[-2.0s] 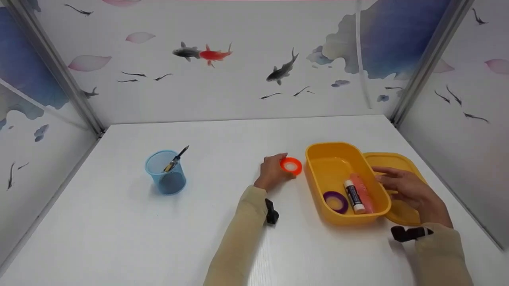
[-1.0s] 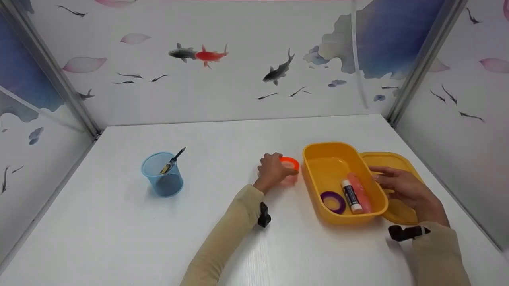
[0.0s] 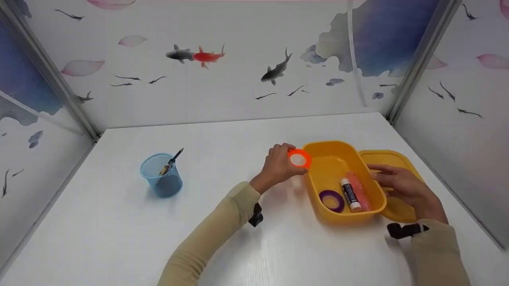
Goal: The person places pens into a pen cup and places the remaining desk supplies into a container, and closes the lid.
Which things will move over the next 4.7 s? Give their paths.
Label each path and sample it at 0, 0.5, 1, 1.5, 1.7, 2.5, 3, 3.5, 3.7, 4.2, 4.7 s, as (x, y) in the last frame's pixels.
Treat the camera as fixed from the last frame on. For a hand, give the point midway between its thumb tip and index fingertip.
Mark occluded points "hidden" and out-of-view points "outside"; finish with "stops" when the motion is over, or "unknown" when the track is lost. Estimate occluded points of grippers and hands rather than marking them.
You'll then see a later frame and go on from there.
orange tape roll: (299, 160) (319, 166) (328, 171) (322, 181) stops
left hand: (304, 161) (325, 167) (332, 172) (328, 157) (325, 154) (306, 161) (313, 175) stops
right hand: (370, 170) (370, 170) (370, 170) (370, 170) (370, 170) (369, 170) (369, 169) (376, 169) (385, 171) (414, 174) (427, 182)

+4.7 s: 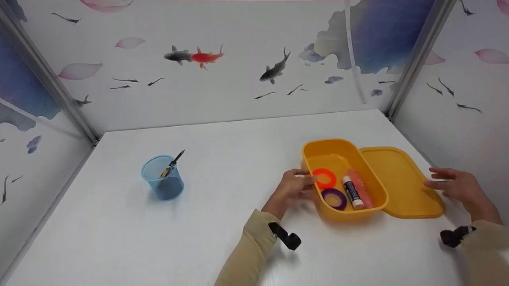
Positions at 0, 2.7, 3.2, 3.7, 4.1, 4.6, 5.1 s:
yellow plastic lid: (397, 182) (421, 145) (397, 146) (375, 146) (358, 146) (350, 156) (347, 159)
left hand: (316, 177) (316, 177) (316, 176) (316, 176) (316, 176) (313, 166) (316, 157)
right hand: (429, 177) (463, 148) unknown

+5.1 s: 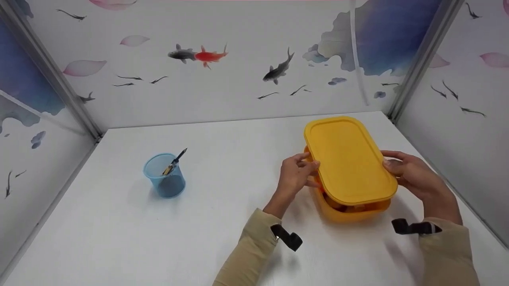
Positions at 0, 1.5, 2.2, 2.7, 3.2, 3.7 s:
yellow plastic lid: (349, 160) (346, 173) stops
left hand: (318, 158) (324, 177) (319, 175) (317, 168) stops
right hand: (380, 157) (374, 171) (375, 175) (372, 168) (371, 163) (371, 164)

